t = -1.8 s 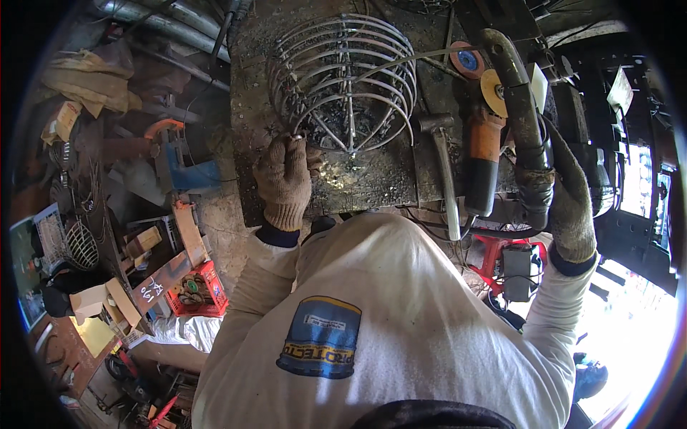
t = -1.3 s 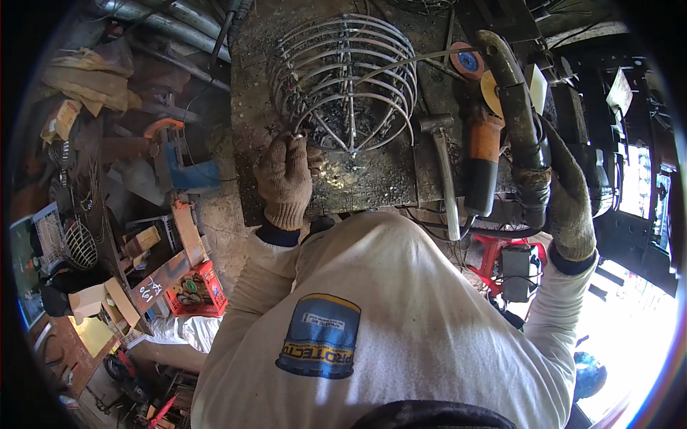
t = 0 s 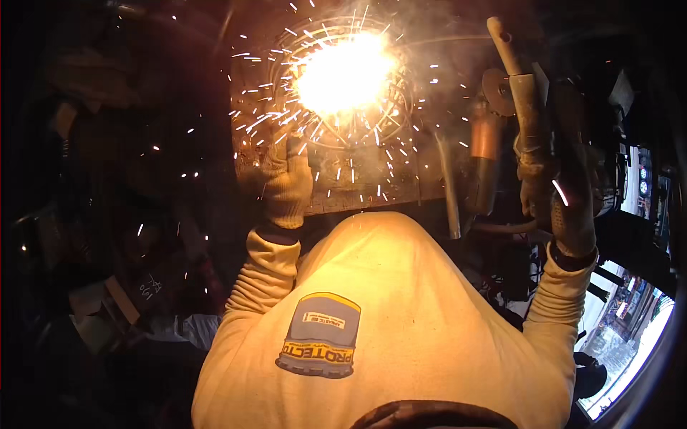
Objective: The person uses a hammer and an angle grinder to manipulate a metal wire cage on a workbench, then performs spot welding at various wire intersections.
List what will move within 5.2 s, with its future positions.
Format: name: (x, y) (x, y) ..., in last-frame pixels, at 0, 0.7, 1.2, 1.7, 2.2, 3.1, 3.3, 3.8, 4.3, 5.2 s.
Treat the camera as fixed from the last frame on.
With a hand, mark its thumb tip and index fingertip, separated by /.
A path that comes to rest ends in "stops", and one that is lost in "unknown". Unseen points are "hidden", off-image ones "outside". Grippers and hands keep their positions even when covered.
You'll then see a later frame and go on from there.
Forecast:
welding electrode holder with rod: (529, 123) (525, 125) (519, 126) (518, 125) (518, 124) (512, 129) (521, 123) (518, 128) (513, 131) (531, 129)
left hand: (288, 135)/(281, 127) (307, 140)/(302, 137) (298, 136)/(300, 133) (296, 142)/(292, 133) (295, 138)/(291, 132) (304, 141)/(299, 130) (298, 146)/(290, 133) (294, 142)/(297, 128) (288, 145)/(285, 126) (268, 159)/(269, 140)
right hand: (548, 173)/(547, 124) (539, 162)/(532, 117) (528, 160)/(518, 113) (541, 166)/(530, 120) (529, 168)/(523, 112) (530, 179)/(530, 146) (533, 175)/(533, 139) (537, 159)/(518, 119) (531, 144)/(510, 110) (531, 173)/(523, 145)

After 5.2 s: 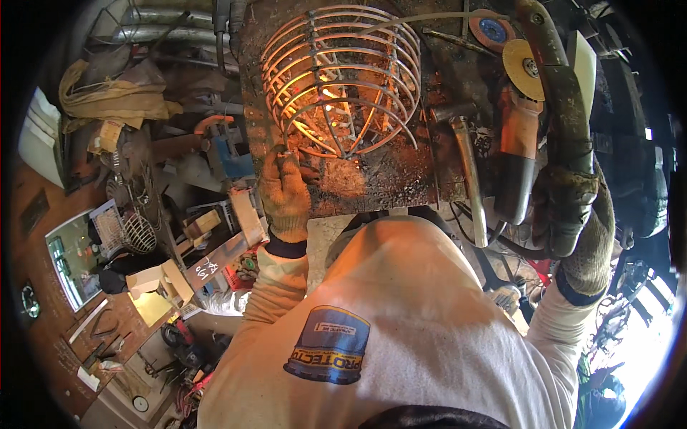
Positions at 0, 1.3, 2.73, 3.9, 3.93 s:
welding electrode holder with rod: (566, 120) (517, 125) (514, 129) (526, 127) (526, 128)
left hand: (282, 165)/(283, 146) (299, 147)/(302, 139) (304, 151)/(302, 141) (305, 157)/(293, 142) (305, 157)/(295, 142)
right hand: (563, 182)/(557, 141) (532, 175)/(530, 123) (528, 177)/(525, 117) (538, 178)/(541, 121) (536, 179)/(537, 123)

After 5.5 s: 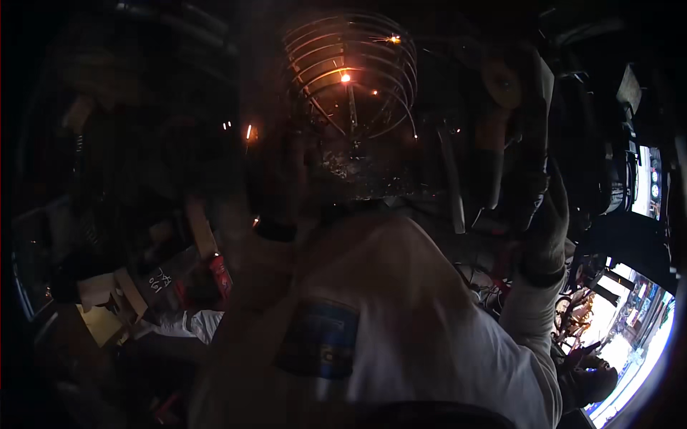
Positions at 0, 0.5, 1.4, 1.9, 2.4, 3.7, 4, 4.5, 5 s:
welding electrode holder with rod: (534, 137) (593, 217) hidden hidden hidden hidden hidden hidden hidden
left hand: (301, 137)/(290, 122) (298, 133)/(299, 129) (285, 133)/(281, 126) (296, 136)/(296, 127) (291, 139)/(293, 132) (294, 131)/(310, 123) (294, 132)/(307, 120) (291, 136)/(302, 122) (287, 137)/(300, 123)
right hand: (531, 177)/(522, 153) (573, 254)/(571, 227) (591, 215)/(592, 220) (591, 214)/(590, 229) (589, 209)/(581, 225) (419, 117)/(389, 104) (418, 118)/(388, 104) (412, 120)/(386, 109) (408, 121)/(386, 114)

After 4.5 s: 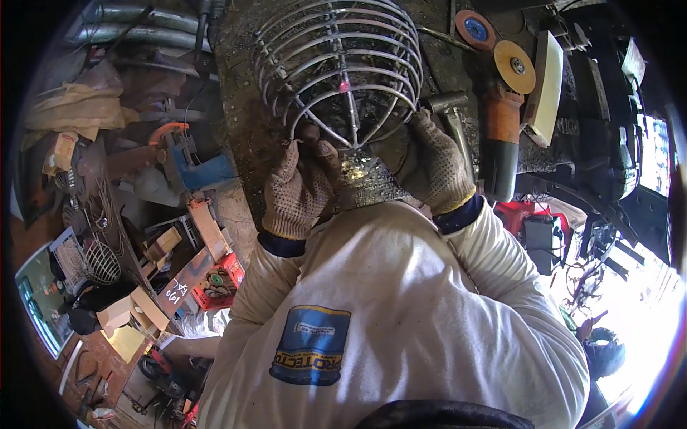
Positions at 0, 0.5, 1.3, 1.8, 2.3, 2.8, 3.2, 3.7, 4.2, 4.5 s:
left hand: (289, 145)/(300, 127) (285, 145)/(297, 128) (289, 142)/(305, 123) (294, 143)/(308, 129) (292, 138)/(315, 121) (289, 140)/(308, 122) (278, 136)/(303, 115) (274, 149)/(301, 130) (286, 139)/(305, 126) (283, 139)/(305, 126)

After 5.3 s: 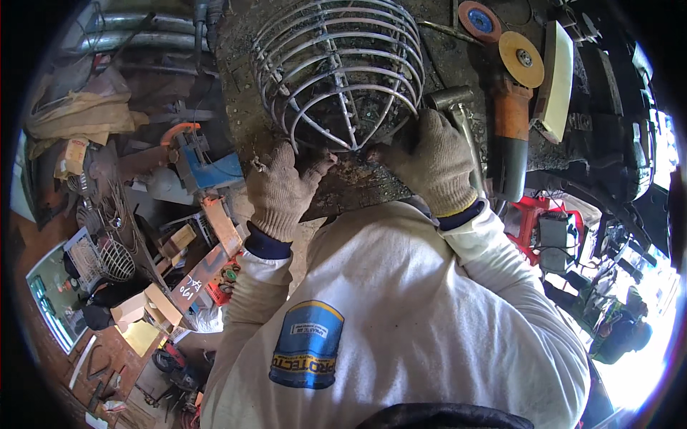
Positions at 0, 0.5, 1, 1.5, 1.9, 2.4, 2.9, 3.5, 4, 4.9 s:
left hand: (332, 157)/(297, 148) (335, 158)/(299, 160) (334, 156)/(300, 154) (286, 137)/(302, 135) (294, 136)/(318, 120) (288, 143)/(312, 125) (285, 138)/(307, 124) (273, 150)/(278, 128) (270, 59)/(258, 23) (277, 47)/(265, 19)
right hand: (378, 150)/(412, 122) (378, 148)/(408, 134) (375, 149)/(409, 130) (436, 114)/(405, 110) (437, 111)/(402, 104) (433, 114)/(396, 101) (425, 119)/(397, 107) (417, 133)/(412, 120) (365, 152)/(415, 111) (364, 171)/(432, 113)

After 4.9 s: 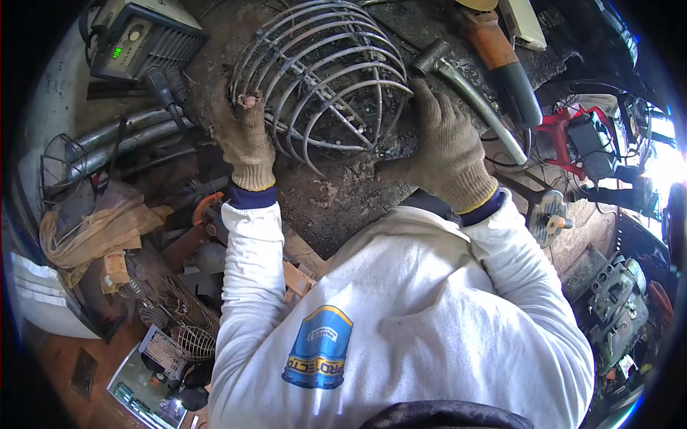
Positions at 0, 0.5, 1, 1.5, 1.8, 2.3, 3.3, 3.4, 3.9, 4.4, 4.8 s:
domed metal wire cage: (319, 80) (320, 80) (316, 87) (319, 85) (317, 82) (315, 82) (290, 59) (291, 55) (298, 68) (314, 79) (317, 84)
left hand: (250, 92)/(226, 74) (252, 88)/(227, 72) (251, 105)/(219, 94) (330, 168)/(313, 167) (327, 162)/(313, 164) (323, 162)/(316, 163) (217, 99)/(199, 90) (202, 91)/(205, 86) (234, 113)/(219, 106) (267, 127)/(245, 115) (269, 130)/(235, 113)
right hand: (389, 164)/(421, 80) (372, 156)/(410, 87) (378, 156)/(419, 78) (411, 116)/(416, 92) (413, 101)/(414, 96) (415, 98)/(415, 86) (367, 7)/(365, 10) (358, 10)/(360, 12) (362, 29)/(357, 21) (386, 51)/(369, 39) (392, 47)/(375, 43)

